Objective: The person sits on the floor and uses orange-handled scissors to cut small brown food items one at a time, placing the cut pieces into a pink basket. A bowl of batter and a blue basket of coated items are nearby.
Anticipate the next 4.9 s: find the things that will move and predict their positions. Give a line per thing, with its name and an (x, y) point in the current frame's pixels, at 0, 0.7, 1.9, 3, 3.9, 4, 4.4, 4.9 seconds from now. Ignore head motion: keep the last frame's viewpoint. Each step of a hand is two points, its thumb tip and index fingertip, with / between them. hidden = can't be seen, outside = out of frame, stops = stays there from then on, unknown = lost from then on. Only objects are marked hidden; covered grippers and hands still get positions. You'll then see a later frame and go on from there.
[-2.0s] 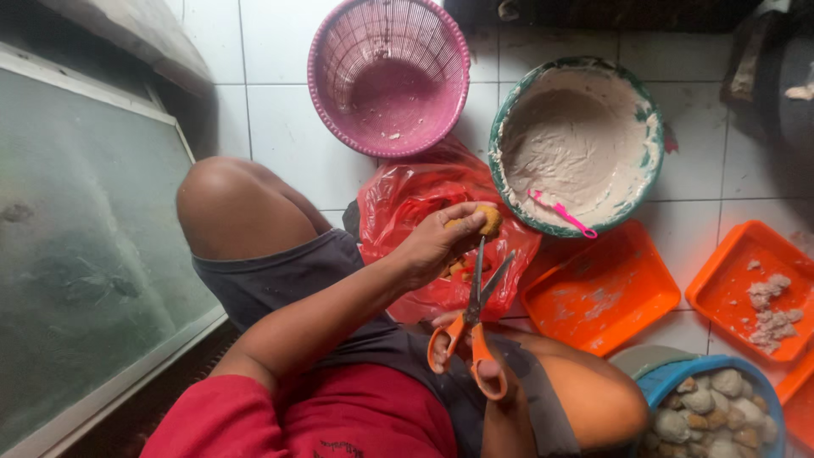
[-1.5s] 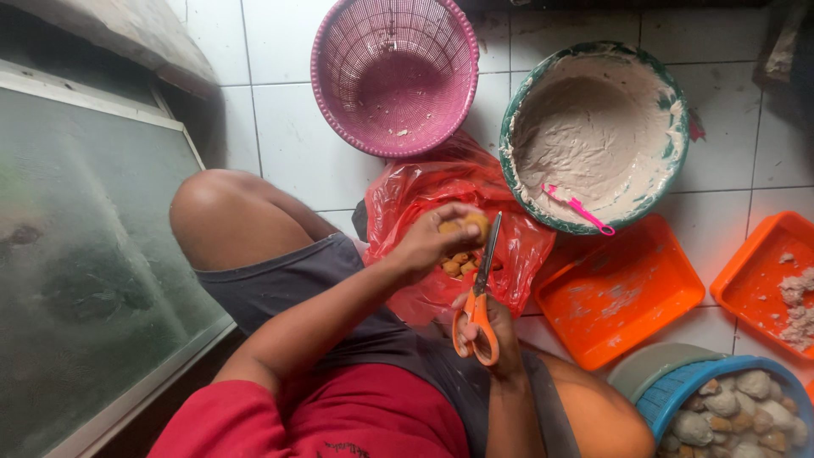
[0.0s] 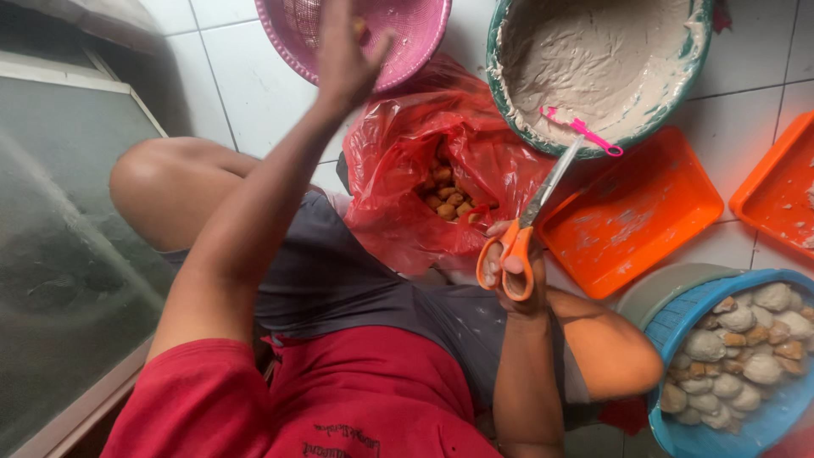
orange-handled scissors: (523, 225) (506, 232) (458, 204) (513, 213) (482, 239) (477, 236) (495, 224) (501, 228)
brown fried tofu piece: hidden (457, 167) (471, 169) (331, 13) stops
brown fried tofu piece: hidden hidden hidden hidden (506, 197) (503, 200) (407, 53) (384, 24)
left hand: (385, 38)/outside (459, 176)/(456, 164) (474, 182)/(475, 169) (433, 182)/(434, 173) (500, 211)/(520, 164) (492, 212)/(511, 167) (414, 70)/(387, 23) (438, 183)/(440, 177)
right hand: (514, 258)/(495, 232) (489, 266)/(478, 240) (449, 219)/(442, 209) (492, 227)/(487, 223) (466, 279)/(446, 255) (458, 277)/(444, 259) (485, 233)/(471, 238) (489, 245)/(474, 245)

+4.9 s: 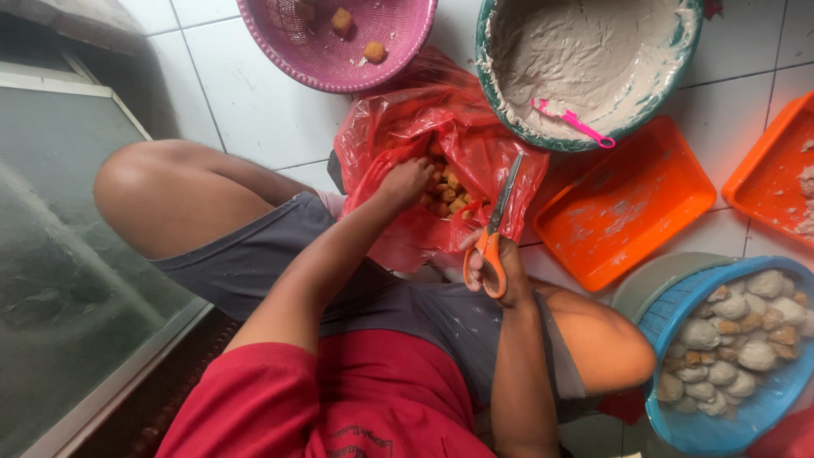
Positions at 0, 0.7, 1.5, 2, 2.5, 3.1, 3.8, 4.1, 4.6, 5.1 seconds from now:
orange-handled scissors: (492, 230) (488, 244) (537, 228) (515, 228) (482, 255) (474, 237) (537, 239) (528, 244) (475, 260) (484, 261)
brown fried tofu piece: (361, 25) outside stops
brown fried tofu piece: hidden (506, 178) hidden hidden outside stops
brown fried tofu piece: hidden hidden hidden (445, 190) (486, 161) (480, 198) hidden hidden hidden hidden
brown fried tofu piece: hidden hidden hidden hidden hidden hidden hidden hidden (493, 166) (491, 188)
left hand: (429, 185)/(431, 178) (497, 179)/(502, 189) (430, 130)/(433, 127) (444, 207)/(440, 191) (479, 168)/(494, 171) (481, 206)/(487, 204) (471, 204)/(474, 179) (456, 194)/(457, 179) (482, 162)/(492, 149) (486, 185)/(491, 159)
right hand: (481, 248)/(466, 248) (504, 296)/(455, 261) (527, 235)/(508, 237) (506, 260)/(482, 245) (510, 314)/(442, 276) (457, 268)/(453, 255) (522, 268)/(504, 254) (511, 261)/(496, 256) (492, 316)/(439, 278) (499, 292)/(449, 280)

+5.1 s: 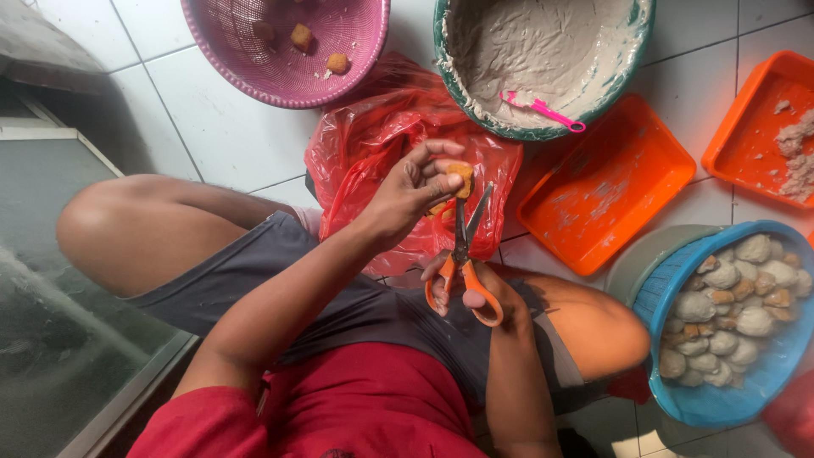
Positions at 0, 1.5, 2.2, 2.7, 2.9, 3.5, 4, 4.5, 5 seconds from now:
orange-handled scissors: (460, 253) (476, 238) (502, 233) (470, 239) (468, 246) (460, 248) (519, 230) (474, 243) (461, 262)
brown fried tofu piece: (459, 179) (419, 151) (351, 81) (295, 23) stops
brown fried tofu piece: hidden hidden hidden (455, 152) (469, 149) (472, 207) hidden hidden hidden
brown fried tofu piece: hidden hidden hidden hidden hidden hidden hidden (435, 170) (453, 157)
left hand: (454, 176)/(457, 150) (418, 151)/(420, 145) (418, 186)/(423, 176) (444, 157)/(459, 138) (458, 151)/(476, 125) (469, 211)/(480, 174) (422, 176)/(427, 163) (443, 183)/(440, 169) (449, 158)/(459, 153)
right hand: (475, 283)/(429, 276) (461, 267)/(451, 252) (494, 265)/(472, 252) (494, 290)/(438, 261) (493, 300)/(432, 268) (445, 286)/(430, 270) (502, 257)/(486, 242) (473, 281)/(443, 261) (485, 310)/(423, 285)

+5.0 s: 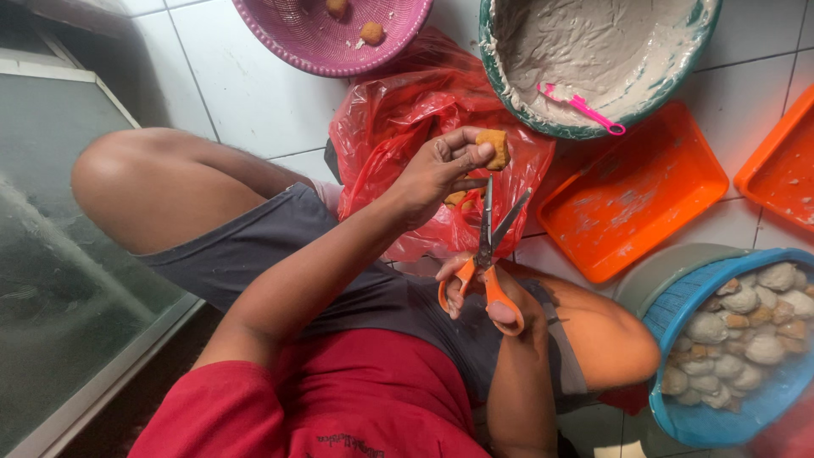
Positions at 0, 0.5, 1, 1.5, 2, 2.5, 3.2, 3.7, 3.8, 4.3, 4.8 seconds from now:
orange-handled scissors: (485, 257) (486, 247) (486, 234) (503, 224) (519, 228) (481, 258) (471, 252) (488, 236) (508, 235) (525, 233) (495, 234)
brown fried tofu piece: (492, 148) (510, 201) (502, 184) (364, 24) (392, 1) outside stops
brown fried tofu piece: hidden hidden hidden hidden hidden (485, 155) (489, 203) (425, 121) (376, 37) hidden hidden
left hand: (484, 148)/(494, 144) (505, 210)/(509, 200) (482, 182)/(497, 175) (372, 53)/(346, 10) (446, 171)/(444, 165) (481, 163)/(489, 148) (495, 224)/(494, 209) (426, 119)/(432, 109) (375, 42)/(352, 11) (420, 185)/(426, 171) (437, 171)/(433, 164)
right hand: (507, 310)/(441, 277) (458, 276)/(457, 259) (462, 262)/(453, 244) (500, 231)/(474, 236) (504, 257)/(485, 243) (505, 313)/(438, 280) (443, 281)/(450, 262) (481, 249)/(461, 252) (493, 254)/(477, 251) (514, 265)/(491, 248) (488, 258)/(464, 248)

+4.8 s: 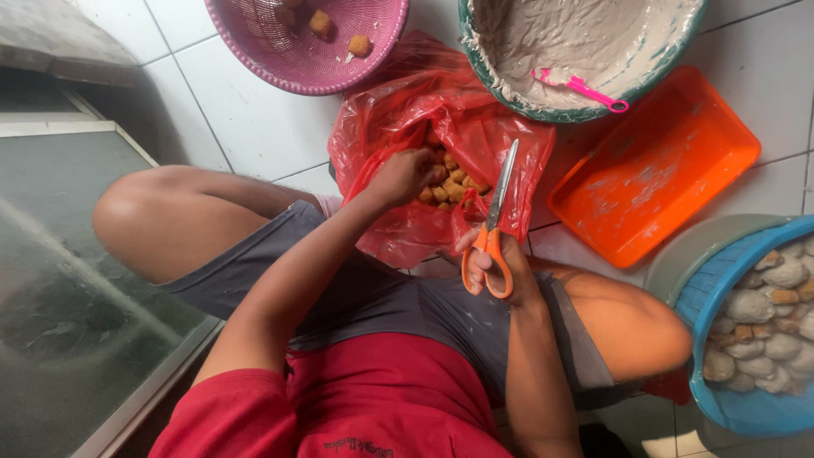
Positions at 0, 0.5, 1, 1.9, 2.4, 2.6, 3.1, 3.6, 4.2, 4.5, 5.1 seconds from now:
orange-handled scissors: (491, 229) (479, 252) (486, 241) (489, 222) (519, 219) (510, 224) (493, 232) (491, 243) (479, 228) (481, 227) (539, 218)
brown fried tofu piece: (436, 172) (490, 156) (500, 200) (354, 48) (362, 11) stops
brown fried tofu piece: hidden hidden hidden hidden hidden hidden (495, 128) (503, 169) (493, 178) (490, 172) hidden
left hand: (436, 171)/(433, 164) (482, 158)/(489, 123) (497, 204)/(498, 181) (363, 61)/(331, 30) (434, 186)/(435, 154) (432, 170)/(436, 150) (479, 117)/(504, 113) (500, 168)/(509, 129) (500, 197)/(506, 166) (481, 168)/(496, 154) (437, 131)/(438, 123)
right hand: (484, 255)/(463, 246) (494, 302)/(439, 273) (466, 274)/(457, 258) (475, 247)/(464, 245) (502, 242)/(489, 238) (498, 246)/(484, 244) (511, 280)/(452, 256) (513, 302)/(449, 266) (456, 256)/(456, 239) (463, 259)/(452, 242) (530, 252)/(505, 233)

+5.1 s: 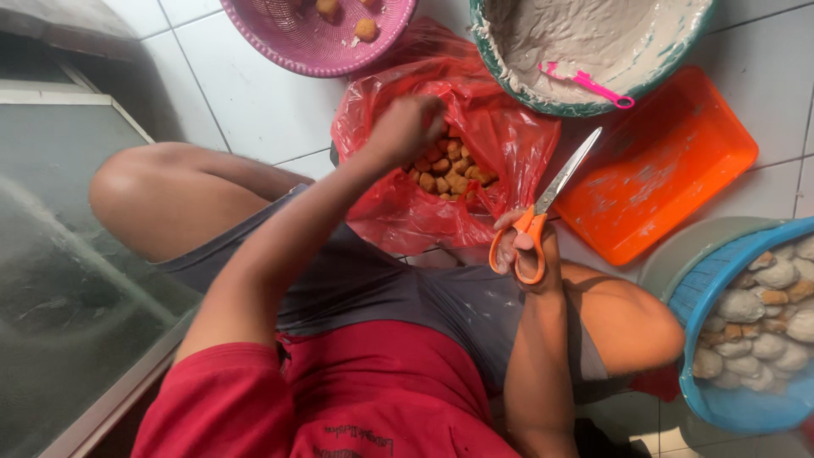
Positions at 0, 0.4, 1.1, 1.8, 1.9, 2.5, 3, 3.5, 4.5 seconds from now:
orange-handled scissors: (537, 211) (517, 215) (487, 232) (486, 225) (486, 222) (482, 215) (527, 213) (521, 214) (488, 238)
brown fried tofu piece: hidden hidden (495, 127) (500, 180) (496, 176) (453, 131) hidden hidden hidden
left hand: (435, 120)/(436, 112) (459, 162)/(443, 141) (488, 131)/(500, 129) (506, 202)/(507, 186) (510, 193)/(509, 177) (442, 122)/(457, 127) (440, 145)/(446, 145) (436, 157)/(437, 144) (510, 196)/(505, 188)
right hand: (527, 244)/(501, 225) (504, 243)/(484, 233) (502, 288)/(447, 253) (466, 251)/(463, 242) (468, 249)/(464, 234) (468, 240)/(456, 234) (514, 241)/(495, 232) (505, 237)/(490, 235) (468, 271)/(459, 255)

